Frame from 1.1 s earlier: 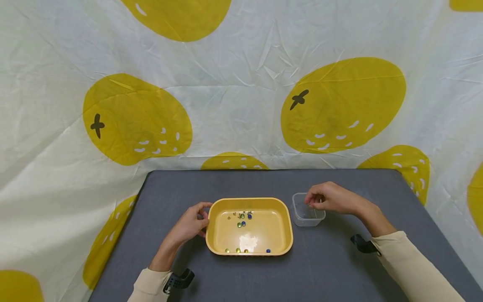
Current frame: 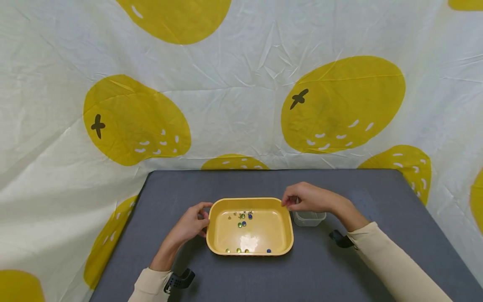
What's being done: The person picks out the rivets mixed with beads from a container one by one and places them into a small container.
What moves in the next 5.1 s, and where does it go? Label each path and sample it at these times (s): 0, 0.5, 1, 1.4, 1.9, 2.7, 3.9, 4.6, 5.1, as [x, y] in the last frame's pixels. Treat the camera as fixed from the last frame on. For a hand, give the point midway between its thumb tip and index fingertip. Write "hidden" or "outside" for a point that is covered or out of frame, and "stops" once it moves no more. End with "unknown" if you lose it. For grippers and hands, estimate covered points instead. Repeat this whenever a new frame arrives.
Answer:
small metal rivet: [251, 212] [251, 212] [251, 212] [251, 212] [251, 212] hidden [255, 226] stops
right hand: [291, 209] [284, 211] [277, 211] [271, 214] [265, 217] [261, 222] [266, 230] stops

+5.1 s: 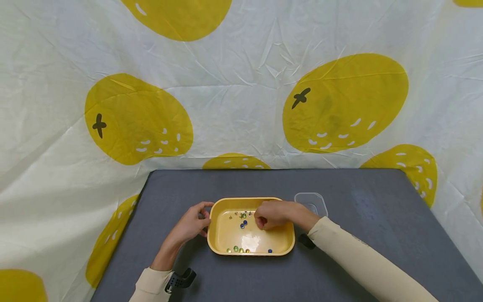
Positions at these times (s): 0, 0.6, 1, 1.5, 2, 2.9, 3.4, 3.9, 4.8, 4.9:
small metal rivet: [259, 226] [261, 224] [266, 222] [271, 219] [278, 214] [293, 211] [301, 210] [306, 209] [311, 209] [311, 208]
right hand: [269, 228] [270, 226] [274, 224] [280, 220] [287, 215] [300, 213] [308, 212] [313, 212] [317, 212] [317, 212]

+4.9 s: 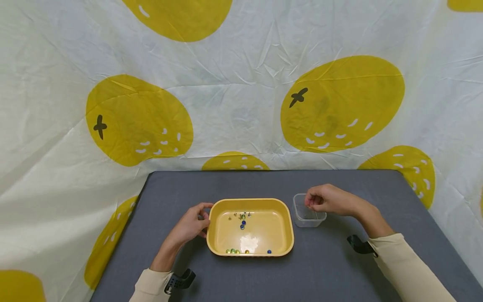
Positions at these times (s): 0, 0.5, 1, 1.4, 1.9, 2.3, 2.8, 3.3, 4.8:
right hand: [315, 210] [315, 210] [316, 209] [315, 209] [314, 208] [314, 208] [310, 208] [300, 208] [281, 212]

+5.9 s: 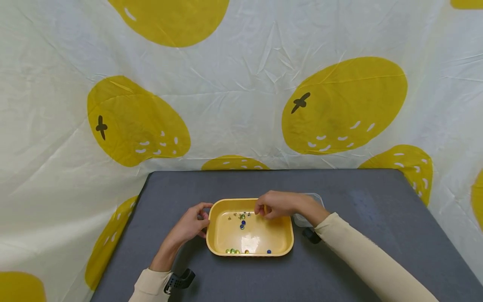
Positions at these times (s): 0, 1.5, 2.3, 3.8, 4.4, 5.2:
small metal rivet: [249, 215] [252, 224] [255, 229] [262, 229] [262, 226] [265, 222]
right hand: [266, 217] [261, 226] [265, 232] [271, 229] [271, 227] [272, 224]

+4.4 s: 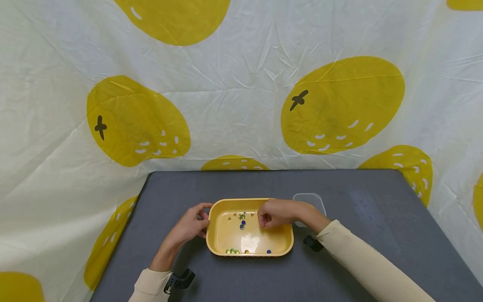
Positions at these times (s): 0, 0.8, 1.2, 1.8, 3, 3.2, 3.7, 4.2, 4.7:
small metal rivet: [262, 226] [265, 222] [268, 221] [273, 216] [289, 213] [292, 213] [299, 210] [301, 210] [304, 208]
right hand: [270, 228] [272, 224] [275, 221] [280, 218] [296, 214] [298, 215] [306, 213] [308, 213] [310, 212]

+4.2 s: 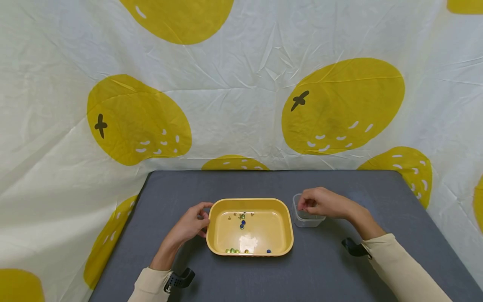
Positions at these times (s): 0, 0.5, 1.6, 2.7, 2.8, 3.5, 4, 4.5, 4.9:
right hand: [308, 213] [310, 212] [312, 210] [304, 205] [302, 205] [286, 206] [277, 206] [267, 211] [261, 216]

